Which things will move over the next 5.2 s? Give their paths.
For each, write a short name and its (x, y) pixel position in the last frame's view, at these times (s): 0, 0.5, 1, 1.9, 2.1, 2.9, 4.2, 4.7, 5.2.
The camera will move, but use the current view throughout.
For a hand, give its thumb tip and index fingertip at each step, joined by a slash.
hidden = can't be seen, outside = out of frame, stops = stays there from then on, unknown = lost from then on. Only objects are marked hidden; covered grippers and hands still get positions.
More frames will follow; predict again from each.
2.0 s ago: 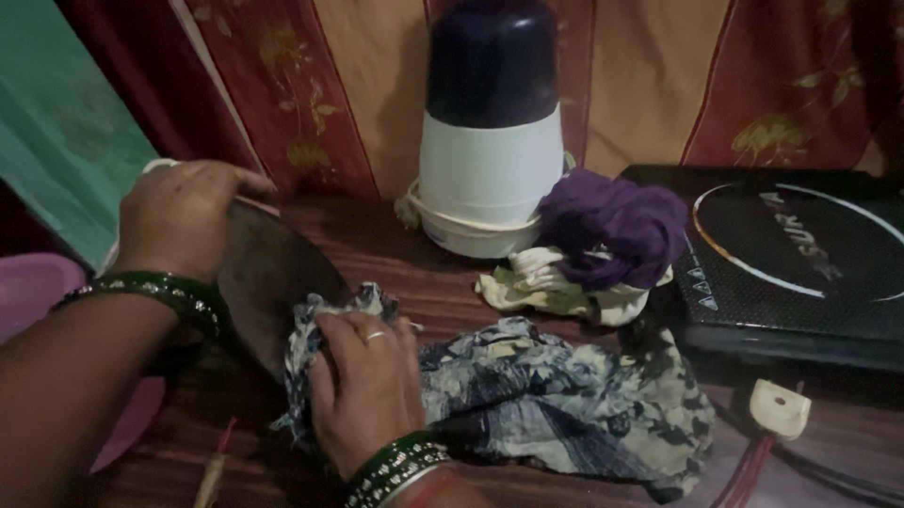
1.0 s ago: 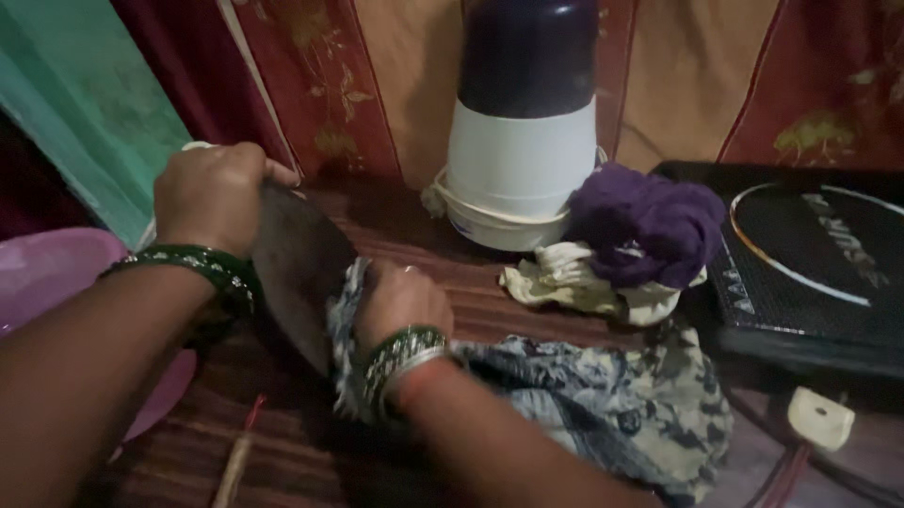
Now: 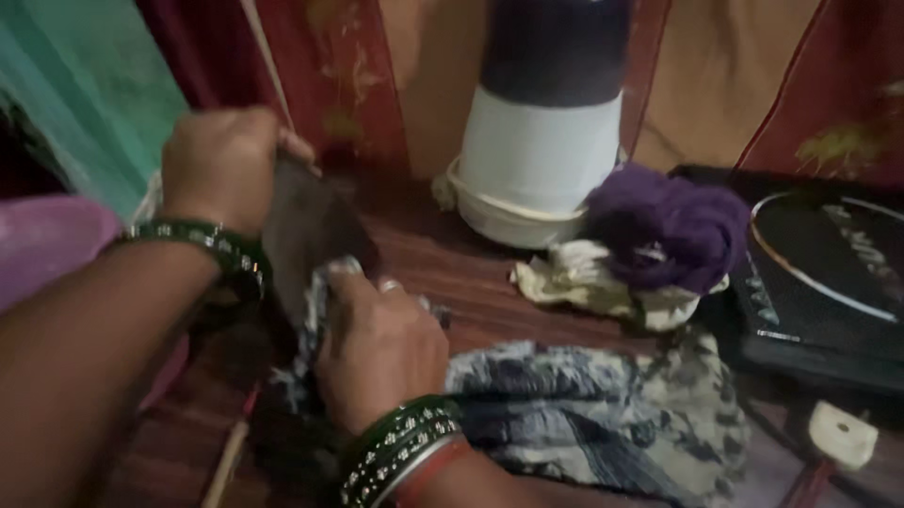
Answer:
dark clothes iron with red handle: (308, 243) (295, 224) (291, 221) (273, 234) (291, 250) (264, 253) hidden (266, 245) (297, 266)
blue and grey floral cloth: (551, 409) (518, 411) (542, 398) (531, 355) (536, 384) (502, 345) (479, 377) (484, 374) (545, 377)
left hand: (260, 113)/(299, 151) (261, 113)/(297, 144) (250, 105)/(289, 135) (246, 112)/(284, 136) (251, 123)/(284, 142) (251, 110)/(279, 148) (250, 122)/(283, 142) (241, 121)/(280, 141) (237, 112)/(272, 134)
right hand: (354, 311)/(350, 287) (334, 283)/(324, 247) (328, 274)/(319, 248) (327, 212)/(312, 179) (362, 253)/(354, 224) (279, 168)/(291, 153) (278, 208)/(298, 193) (292, 229)/(312, 219) (368, 358)/(378, 264)

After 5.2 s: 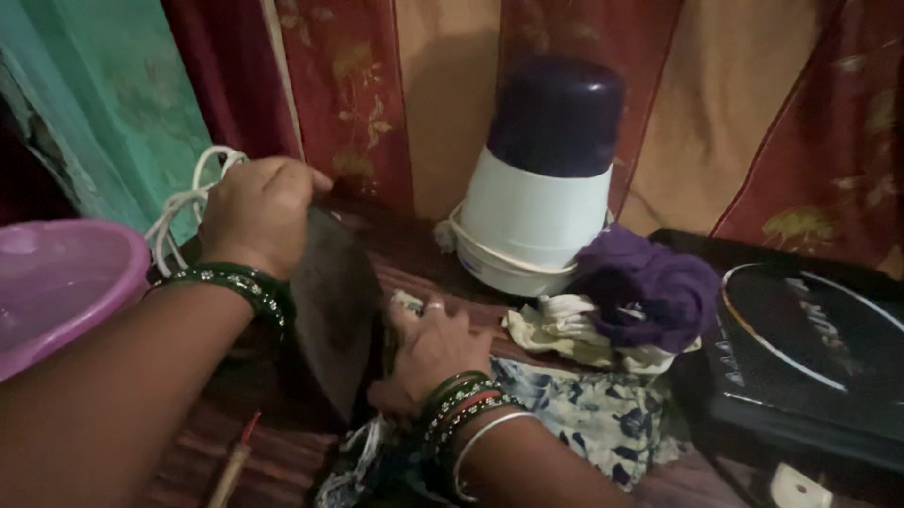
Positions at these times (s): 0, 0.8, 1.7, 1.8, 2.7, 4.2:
dark clothes iron with red handle: (332, 303) (335, 302) (341, 306) (335, 307) (272, 341) (324, 297)
blue and grey floral cloth: (551, 416) (593, 442) stops
purple and cream cloth: (624, 303) (655, 283) (642, 294) (632, 289) (419, 351) (396, 389)
right hand: (384, 389)/(397, 304) (507, 339)/(524, 293) (562, 302)/(636, 245) (574, 292)/(618, 272) (333, 249)/(339, 210) (366, 426)/(390, 318)

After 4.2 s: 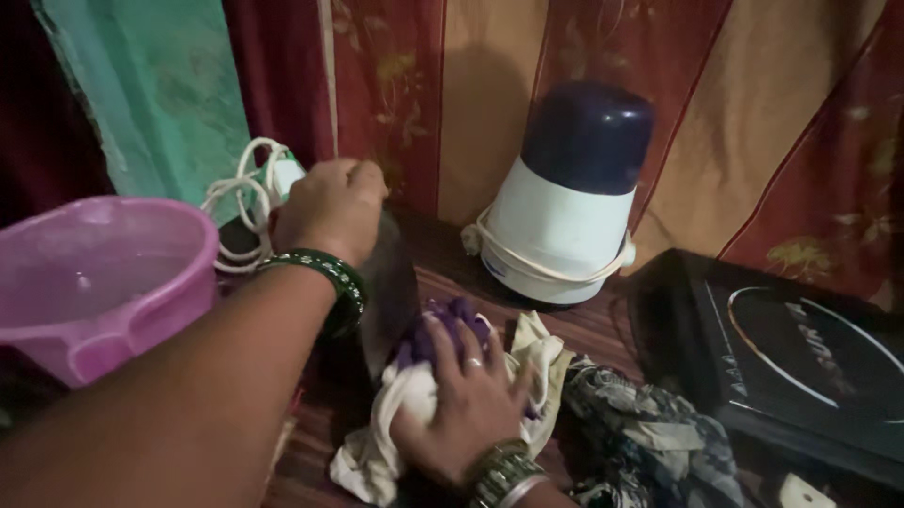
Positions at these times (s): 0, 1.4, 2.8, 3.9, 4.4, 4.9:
dark clothes iron with red handle: (381, 289) (317, 321) (361, 277) (374, 280) (367, 283) (386, 266)
purple and cream cloth: (438, 381) (310, 224) (421, 287) (440, 350) (414, 341) (442, 358)
left hand: (367, 166)/(372, 189) (324, 287)/(305, 242) (313, 280)/(304, 254) (324, 311)/(304, 266) (327, 311)/(306, 265) (344, 284)/(321, 269)
right hand: (408, 414)/(438, 314) (280, 193)/(358, 155) (404, 238)/(394, 208) (418, 268)/(433, 271) (390, 258)/(414, 261) (397, 253)/(441, 242)

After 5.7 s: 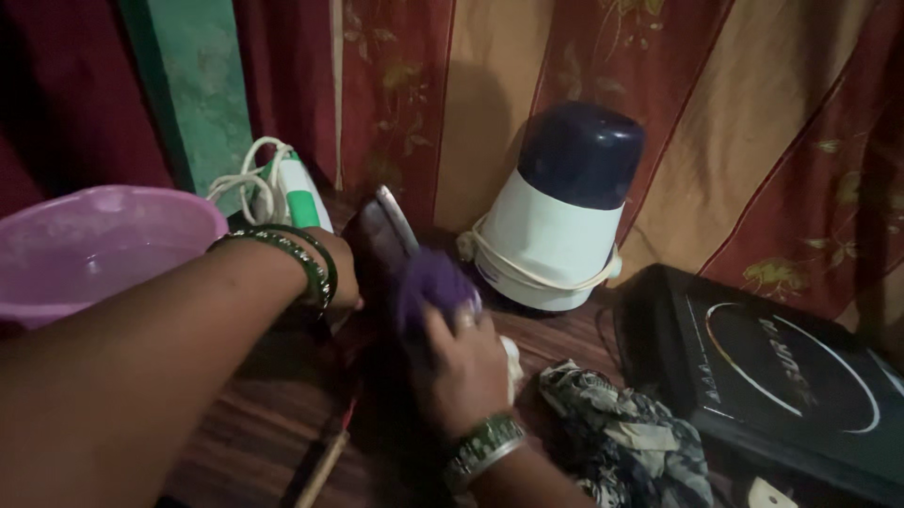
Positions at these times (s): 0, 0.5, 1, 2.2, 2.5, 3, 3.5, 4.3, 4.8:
dark clothes iron with red handle: (381, 268) (370, 305) (380, 275) (387, 285) (389, 288) (379, 275) (382, 274) (379, 272) (355, 314)
purple and cream cloth: (441, 310) (395, 243) (426, 343) (472, 392) (501, 304) (433, 315) (441, 363) (457, 346) (443, 290)
left hand: (349, 306)/(331, 288) (346, 298)/(324, 279) (351, 299)/(333, 283) (332, 283)/(326, 269) (328, 287)/(326, 273) (330, 293)/(319, 275) (328, 276)/(311, 262) (333, 286)/(311, 267) (316, 275)/(302, 262)
right hand: (415, 348)/(423, 299) (334, 212)/(363, 154) (433, 346)/(457, 287) (473, 316)/(466, 313) (516, 215)/(507, 207) (435, 254)/(426, 240) (464, 325)/(463, 320) (434, 367)/(428, 287) (348, 217)/(355, 161)

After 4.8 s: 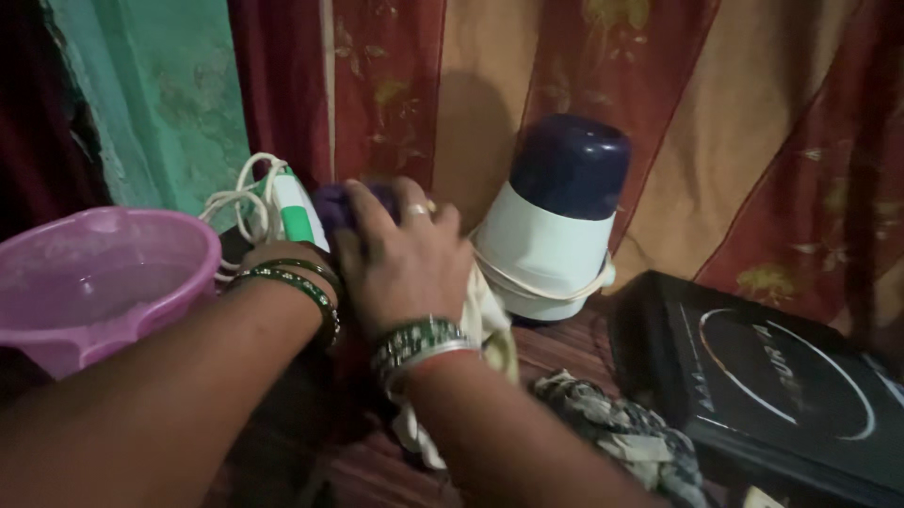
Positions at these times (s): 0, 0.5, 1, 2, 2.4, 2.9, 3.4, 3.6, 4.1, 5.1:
dark clothes iron with red handle: (353, 325) (368, 282) (352, 311) (376, 315) (383, 301) (386, 315) (382, 338) (388, 334) (376, 350) (378, 299)
purple and cream cloth: (438, 303) (411, 344) (391, 280) (426, 377) (433, 381) (420, 363) (406, 395) (410, 408) (426, 416) (415, 388)
left hand: (314, 288)/(301, 274) (319, 290)/(299, 277) (317, 290)/(302, 276) (406, 209)/(378, 246) (400, 216)/(394, 221) (388, 205)/(395, 224) (387, 204)/(379, 232) (387, 200)/(381, 224) (389, 198)/(370, 222) (333, 322)/(319, 287)
right hand: (343, 234)/(350, 180) (434, 355)/(438, 314) (336, 238)/(383, 194) (416, 385)/(446, 324) (443, 353)/(456, 335) (416, 257)/(422, 248) (410, 262)/(413, 246) (414, 276)/(435, 258) (438, 332)/(447, 300) (405, 441)/(385, 384)

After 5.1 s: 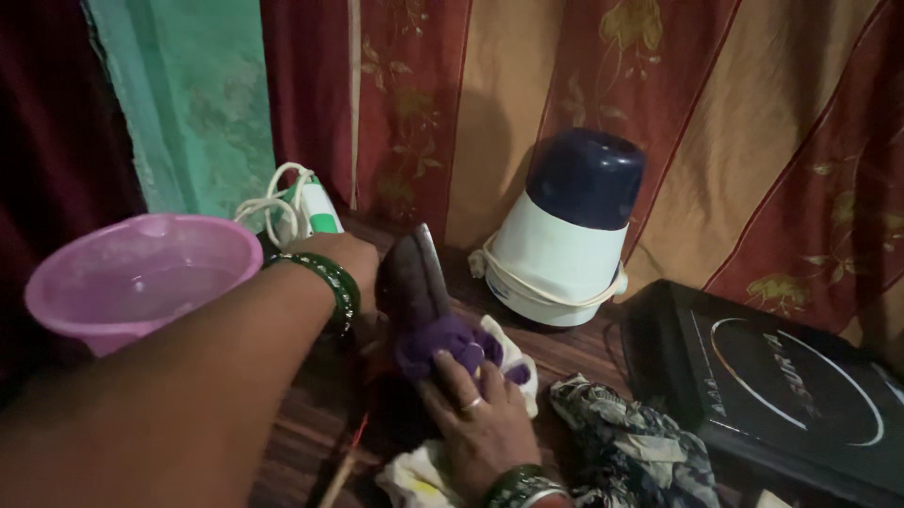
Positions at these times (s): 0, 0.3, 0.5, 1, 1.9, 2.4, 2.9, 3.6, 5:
dark clothes iron with red handle: (410, 296) (401, 290) (381, 296) (394, 299) (388, 315) (391, 306) (399, 325) (417, 308) (462, 281)
purple and cream cloth: (445, 381) (450, 367) (425, 379) (423, 348) (418, 349) (424, 343) (449, 355) (424, 388) (466, 360)
left hand: (368, 317)/(353, 283) (370, 312)/(352, 278) (367, 294)/(354, 271) (362, 299)/(359, 273) (364, 309)/(355, 281) (380, 302)/(364, 283) (437, 194)/(423, 216) (438, 168)/(395, 168) (452, 268)/(416, 258)
right hand: (435, 432)/(417, 377) (478, 267)/(482, 211) (383, 234)/(386, 184) (442, 362)/(406, 316) (399, 332)/(409, 262) (434, 370)/(436, 303) (466, 340)/(488, 291) (455, 296)/(447, 287) (505, 281)/(506, 272)

